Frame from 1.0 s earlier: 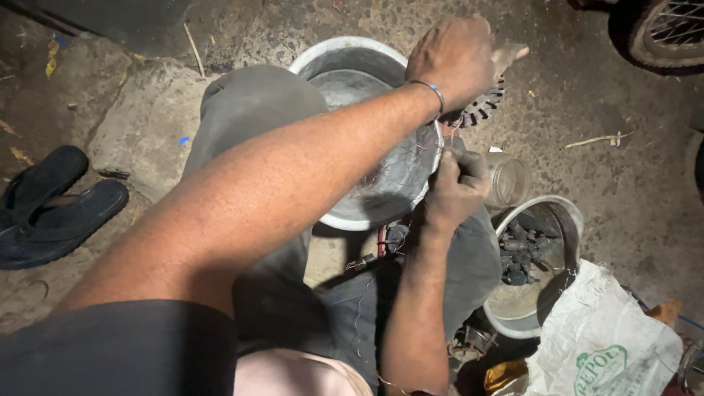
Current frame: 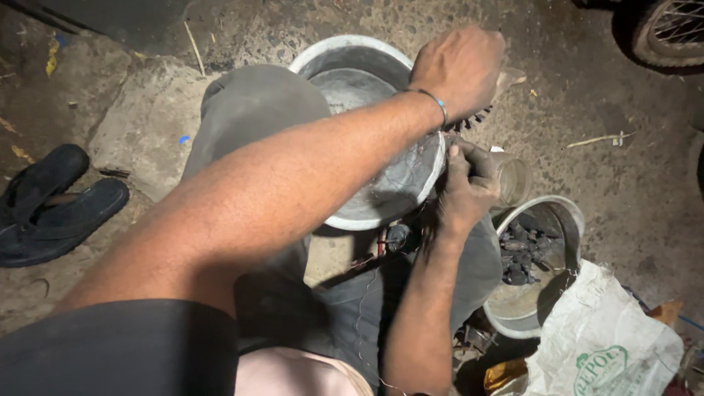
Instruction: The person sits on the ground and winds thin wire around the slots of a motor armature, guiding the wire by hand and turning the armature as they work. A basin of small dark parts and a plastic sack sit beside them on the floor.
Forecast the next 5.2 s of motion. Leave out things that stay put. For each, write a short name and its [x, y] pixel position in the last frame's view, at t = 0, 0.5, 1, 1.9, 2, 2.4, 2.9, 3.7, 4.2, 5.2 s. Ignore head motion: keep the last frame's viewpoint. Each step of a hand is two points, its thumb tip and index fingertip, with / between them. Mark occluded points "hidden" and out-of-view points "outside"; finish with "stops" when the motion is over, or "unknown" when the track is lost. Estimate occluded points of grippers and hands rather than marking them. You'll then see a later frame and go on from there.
slotted metal motor armature: [466, 110] [467, 105] [473, 114] [469, 110] [470, 112] [464, 117] [458, 119] [470, 112] [460, 117] [480, 62]
thin copper wire: [449, 139] [435, 142] [445, 142] [441, 144] [440, 147] [443, 150] [445, 148] [441, 146] [452, 153] [446, 116]
left hand: [507, 73]/[481, 64] [513, 60]/[471, 68] [522, 73]/[481, 72] [518, 67]/[479, 70] [519, 69]/[479, 64] [510, 75]/[474, 79] [498, 80]/[469, 78] [513, 66]/[474, 72] [484, 72]/[467, 67] outside/[489, 15]
right hand: [454, 148]/[457, 144] [433, 146]/[437, 144] [452, 147]/[453, 146] [449, 150]/[452, 152] [449, 152]/[458, 145] [452, 148]/[455, 146] [455, 150]/[456, 148] [450, 151]/[449, 152] [462, 159]/[459, 159] [455, 118]/[451, 123]

